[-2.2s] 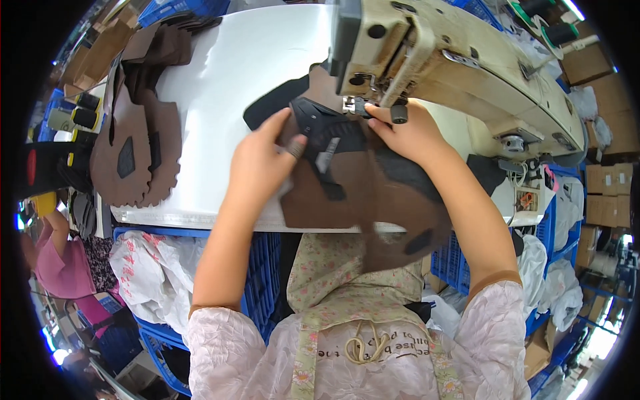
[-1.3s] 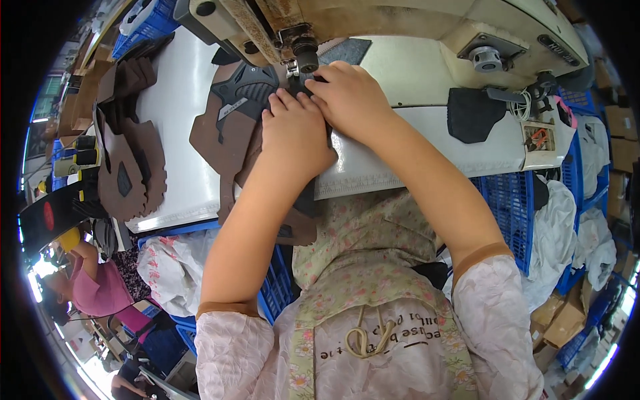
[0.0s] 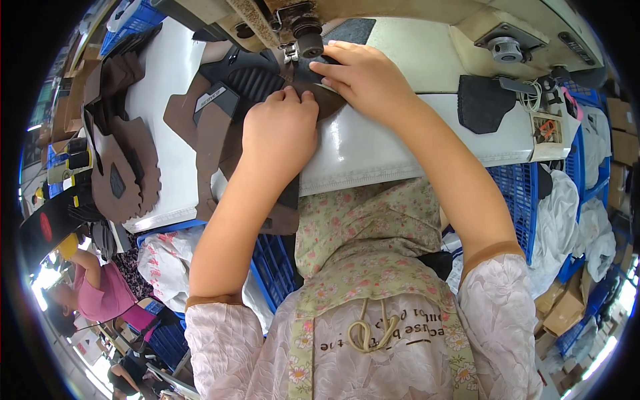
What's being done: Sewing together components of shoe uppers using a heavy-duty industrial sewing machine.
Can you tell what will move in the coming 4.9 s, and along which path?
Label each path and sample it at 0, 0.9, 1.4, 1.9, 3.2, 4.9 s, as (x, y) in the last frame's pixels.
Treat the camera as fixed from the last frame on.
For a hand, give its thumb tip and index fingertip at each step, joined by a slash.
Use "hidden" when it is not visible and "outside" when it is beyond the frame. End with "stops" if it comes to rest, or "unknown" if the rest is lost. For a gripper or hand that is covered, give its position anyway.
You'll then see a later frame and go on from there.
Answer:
brown and black shoe upper with heel piece: (238, 118) (240, 110) (245, 109) (242, 109) (213, 86) (211, 87)
left hand: (295, 126)/(304, 94) (298, 125)/(306, 93) (309, 110)/(308, 91) (307, 96)/(306, 90) (236, 114)/(253, 87) (267, 112)/(286, 80)
right hand: (326, 82)/(316, 68) (325, 80)/(315, 66) (328, 72)/(318, 59) (324, 63)/(315, 52) (315, 92)/(317, 67) (326, 87)/(312, 79)

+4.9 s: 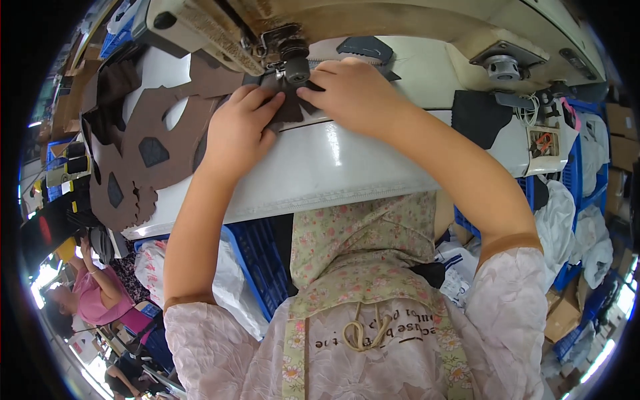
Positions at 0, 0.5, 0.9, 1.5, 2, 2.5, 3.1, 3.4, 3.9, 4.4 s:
brown and black shoe upper with heel piece: (205, 103) (197, 107) (199, 99) (199, 97) (192, 98) (193, 91) (185, 86) stops
left hand: (260, 128)/(279, 96) (257, 128)/(277, 100) (259, 129)/(277, 99) (258, 127)/(279, 97) (247, 120)/(270, 90) (250, 120)/(278, 88) (250, 103)/(271, 83) (256, 95)/(269, 80) (258, 96)/(272, 82) (253, 98)/(272, 81)
right hand: (319, 103)/(305, 94) (329, 104)/(305, 93) (325, 105)/(308, 93) (326, 104)/(308, 92) (330, 100)/(307, 86) (332, 101)/(316, 92) (325, 108)/(320, 102) (320, 105)/(317, 98) (319, 104)/(321, 99) (308, 97)/(316, 94)

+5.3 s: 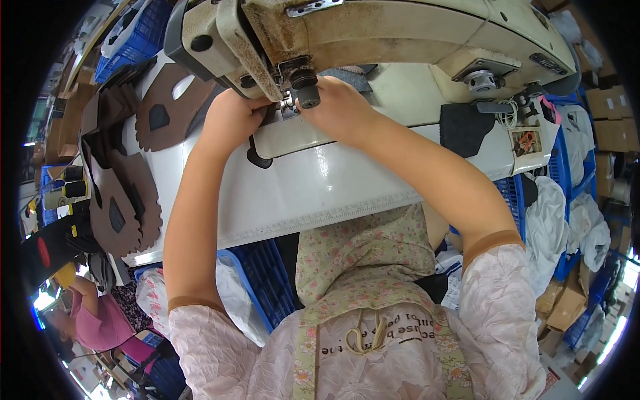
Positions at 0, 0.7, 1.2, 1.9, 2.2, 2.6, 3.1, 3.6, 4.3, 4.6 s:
brown and black shoe upper with heel piece: (185, 105) (181, 102) (177, 110) (179, 107) (180, 108) (178, 107) (175, 110) (177, 107) (179, 105) (172, 110)
gray sewing machine handwheel: hidden (570, 79) (570, 79) (570, 79) (570, 79) (570, 79) (570, 79) (556, 63) (566, 76) (570, 79)
left hand: (256, 110)/(275, 96) (255, 104)/(264, 92) (251, 105)/(260, 93) (256, 102)/(262, 91) (256, 101)/(263, 91) (257, 103)/(263, 94) (253, 102)/(259, 91) (254, 102)/(265, 93) (256, 102)/(265, 93) (244, 105)/(255, 92)
right hand: (305, 109)/(304, 104) (306, 110)/(308, 107) (301, 114)/(302, 111) (300, 109)/(303, 106) (301, 111)/(304, 109) (300, 109)/(305, 106) (382, 152)/(367, 135) (566, 57)/(570, 55) (550, 85)/(550, 86) (542, 91)/(548, 86)

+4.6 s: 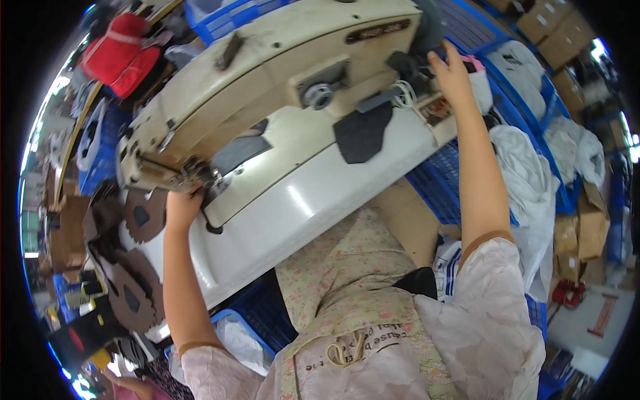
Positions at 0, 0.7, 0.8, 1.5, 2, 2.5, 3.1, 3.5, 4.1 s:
brown and black shoe upper with heel piece: (150, 208) (152, 209) (157, 213) (177, 216) (169, 224) (176, 215) (169, 217) (164, 218) (164, 217)
orange thread snips: (438, 110) (456, 102) (448, 104) (181, 222) (183, 233) (208, 220) (215, 219) (205, 186) (212, 196)
left hand: (200, 189)/(203, 177) (202, 188)/(203, 183) (208, 182)/(207, 175) (230, 179)/(223, 167) (233, 189)/(228, 174) (224, 186)/(215, 175) (192, 187)/(185, 173) (188, 189)/(180, 173) (187, 190)/(177, 173)
right hand: (433, 53)/(439, 43) (461, 91)/(456, 89) (455, 100)/(447, 95) (171, 236)/(177, 163) (176, 235)/(183, 165) (203, 219)/(184, 205) (204, 202)/(203, 216) (200, 167)/(196, 179) (204, 181)/(203, 189)

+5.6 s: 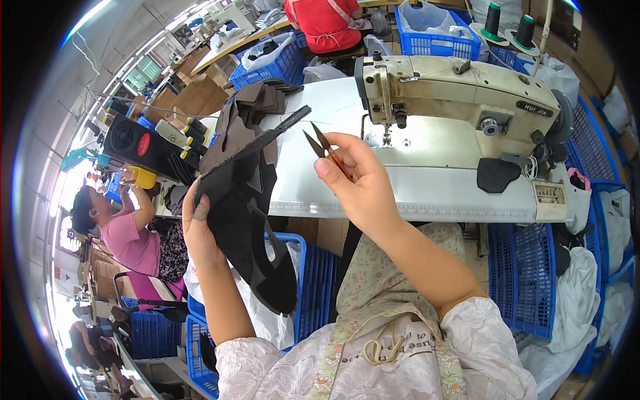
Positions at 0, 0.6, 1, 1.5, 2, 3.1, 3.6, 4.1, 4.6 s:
brown and black shoe upper with heel piece: (245, 200) (241, 210) (237, 210) (230, 196) (226, 202) (284, 211) (301, 207) (309, 201) (223, 270)
orange thread snips: (328, 152) (328, 160) (332, 164) (354, 158) (291, 256) (318, 233) (324, 209) (324, 196) (388, 230)
left hand: (204, 196)/(201, 179) (208, 206)/(205, 185) (209, 211)/(207, 189) (202, 191)/(198, 168) (181, 171)/(176, 145) (219, 132)/(210, 107) (234, 125)/(224, 102) (236, 119)/(227, 97) (129, 256)/(120, 241)
right hand: (315, 165)/(317, 145) (315, 171)/(317, 146) (326, 178)/(329, 151) (346, 176)/(355, 137) (305, 258)/(288, 240) (336, 238)/(320, 216) (341, 216)/(332, 194) (346, 202)/(334, 185) (391, 245)/(384, 208)

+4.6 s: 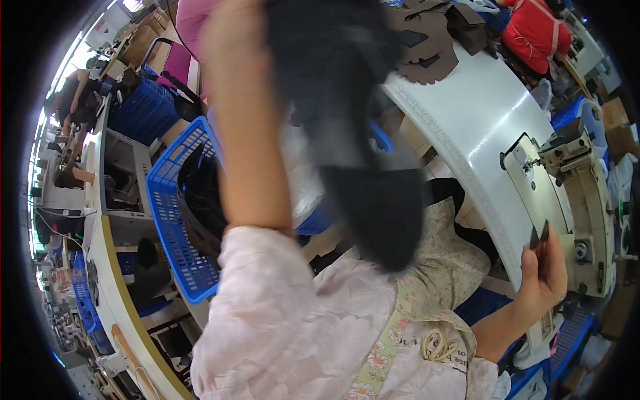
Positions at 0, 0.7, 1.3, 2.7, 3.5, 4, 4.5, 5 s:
brown and black shoe upper with heel piece: (345, 110) (213, 208) (199, 196) hidden hidden hidden hidden hidden
orange thread snips: (541, 245) (472, 204) (444, 216) (526, 282) (547, 319) stops
brown shoe upper with black patches: (425, 40) (425, 40) (425, 40) (462, 4) (462, 98) (461, 98) (457, 97) (460, 113)
black fabric heel piece: (547, 268) (547, 268) (547, 268) (547, 268) (535, 263) (535, 265) (535, 267) (534, 279)
left hand: outside (193, 191)/(181, 184) (235, 178)/(222, 170) (403, 2)/outside (427, 147)/(416, 120) (428, 151)/(415, 124) (428, 154)/(416, 125) (435, 147)/(429, 140)
right hand: (518, 251)/(544, 226) (458, 210)/(474, 182) (437, 225)/(447, 195) (520, 282)/(531, 272) (535, 270)/(531, 284) (534, 267)/(531, 285) (534, 273)/(528, 286) (540, 281)/(532, 290)

